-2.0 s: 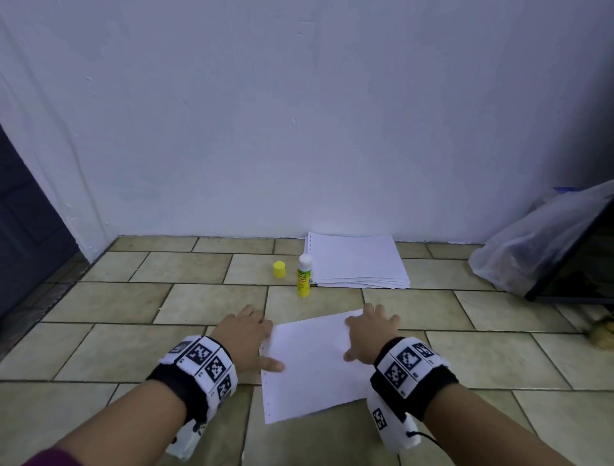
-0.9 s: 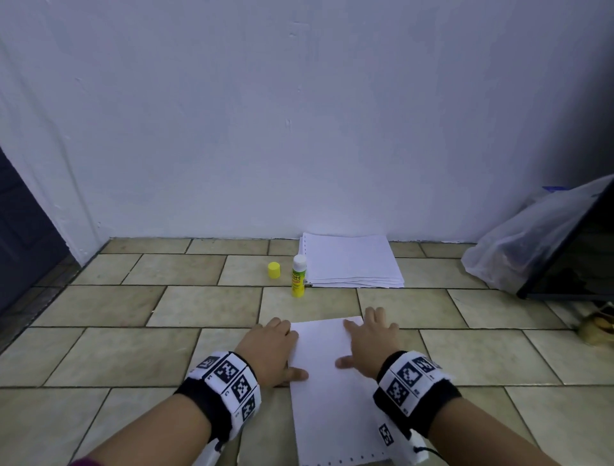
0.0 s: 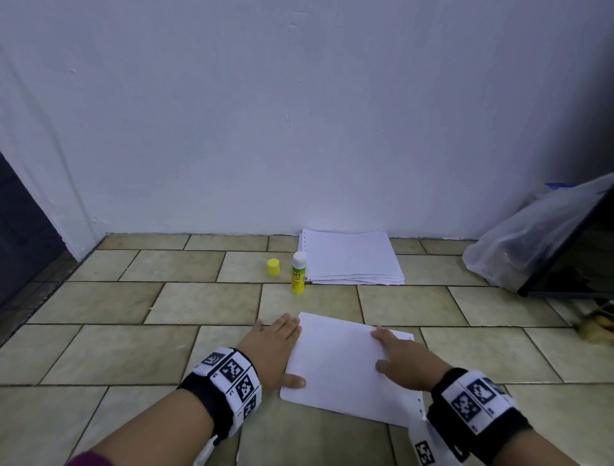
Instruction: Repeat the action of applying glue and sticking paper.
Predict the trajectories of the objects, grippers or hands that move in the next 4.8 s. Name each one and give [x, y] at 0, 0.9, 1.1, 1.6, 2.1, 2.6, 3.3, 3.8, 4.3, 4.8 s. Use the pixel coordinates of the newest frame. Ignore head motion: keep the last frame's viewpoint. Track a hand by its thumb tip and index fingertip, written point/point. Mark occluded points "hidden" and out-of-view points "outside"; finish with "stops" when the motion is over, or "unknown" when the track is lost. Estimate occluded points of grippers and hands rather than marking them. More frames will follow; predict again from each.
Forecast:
white perforated paper sheet: [353, 366] [344, 376] [346, 377] [348, 375] [334, 349] [331, 349] [384, 234] [349, 253] [347, 253] hidden
left hand: [306, 379]/[300, 323] [311, 362]/[314, 318] [312, 364]/[314, 319] [311, 354]/[305, 327] [294, 367]/[288, 325] [267, 369]/[266, 303] [264, 361]/[265, 302] stops
right hand: [371, 362]/[369, 328] [333, 357]/[324, 317] [353, 361]/[353, 317] [364, 404]/[352, 338] [366, 380]/[386, 306] [378, 352]/[371, 305] [427, 236]/[415, 223] [377, 255]/[373, 255] [376, 261]/[373, 260] [374, 269]/[369, 257]

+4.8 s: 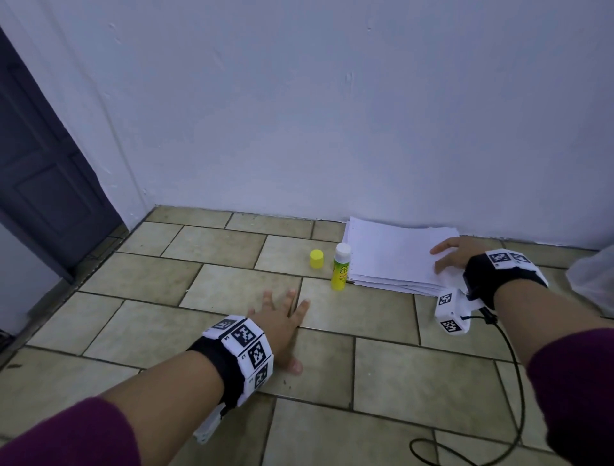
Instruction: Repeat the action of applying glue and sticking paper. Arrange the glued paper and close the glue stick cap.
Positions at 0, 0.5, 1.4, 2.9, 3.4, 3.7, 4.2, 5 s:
stack of white paper: [403, 256] [401, 255] [417, 258] [364, 440] [364, 440] [363, 425] [359, 444] [370, 443]
left hand: [296, 370]/[304, 299] [294, 370]/[304, 299] [295, 367]/[303, 298] [324, 354]/[324, 347] [313, 365]/[316, 364] [291, 355]/[306, 376] [294, 384]/[317, 334] [303, 355]/[324, 351]
right hand: [437, 274]/[432, 258] [437, 269]/[428, 247] [456, 272]/[442, 253] [410, 377]/[419, 375] [409, 385]/[415, 395] [416, 385]/[409, 398] [417, 395]/[400, 368] [418, 371]/[400, 363]

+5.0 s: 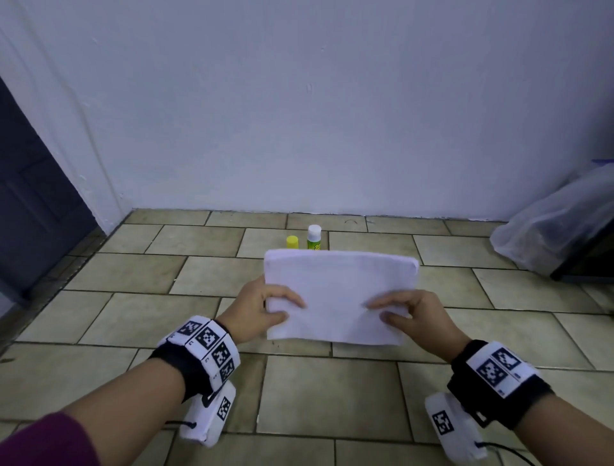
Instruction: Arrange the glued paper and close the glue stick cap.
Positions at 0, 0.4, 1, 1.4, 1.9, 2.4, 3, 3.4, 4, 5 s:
stack of white paper: [340, 296] [338, 331] [336, 325] [346, 269] stops
yellow glue stick: [314, 240] [314, 240] [314, 240] [314, 240] [316, 244] [331, 200] [349, 171] [348, 166] [342, 170] [331, 165]
left hand: [288, 316]/[306, 305] [288, 349]/[300, 317] [289, 346]/[300, 319] [306, 262]/[295, 234] [323, 248]/[316, 243] [334, 192]/[331, 176] [352, 171]/[340, 142] [348, 165]/[336, 138] [340, 164]/[329, 140] [331, 163]/[320, 141]
right hand: [381, 317]/[366, 307] [380, 340]/[364, 325] [340, 357]/[339, 305] [340, 356]/[338, 304] [335, 359]/[341, 321] [334, 296]/[337, 293] [352, 220]/[351, 214] [349, 218]/[352, 208] [367, 194]/[343, 210] [320, 220]/[344, 211]

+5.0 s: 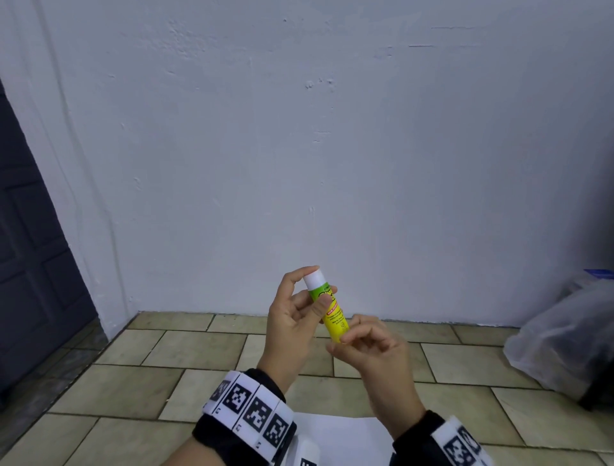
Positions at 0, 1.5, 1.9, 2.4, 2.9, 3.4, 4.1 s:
yellow glue stick: [327, 306] [321, 308] [328, 315] [331, 310] [331, 309] [336, 310] [342, 297]
yellow glue stick cap: hidden [357, 297] [362, 305] [367, 302] [366, 300] [367, 302] [372, 278]
left hand: [328, 297]/[318, 274] [331, 320]/[331, 299] [343, 330]/[343, 302] [345, 323]/[346, 298] [345, 325]/[343, 292] [345, 318]/[345, 291] [360, 301]/[354, 284]
right hand: [319, 354]/[343, 344] [360, 304]/[352, 286] [363, 316]/[358, 296] [369, 287]/[364, 285] [364, 304]/[359, 282] [366, 297]/[361, 305] [354, 276]/[359, 282]

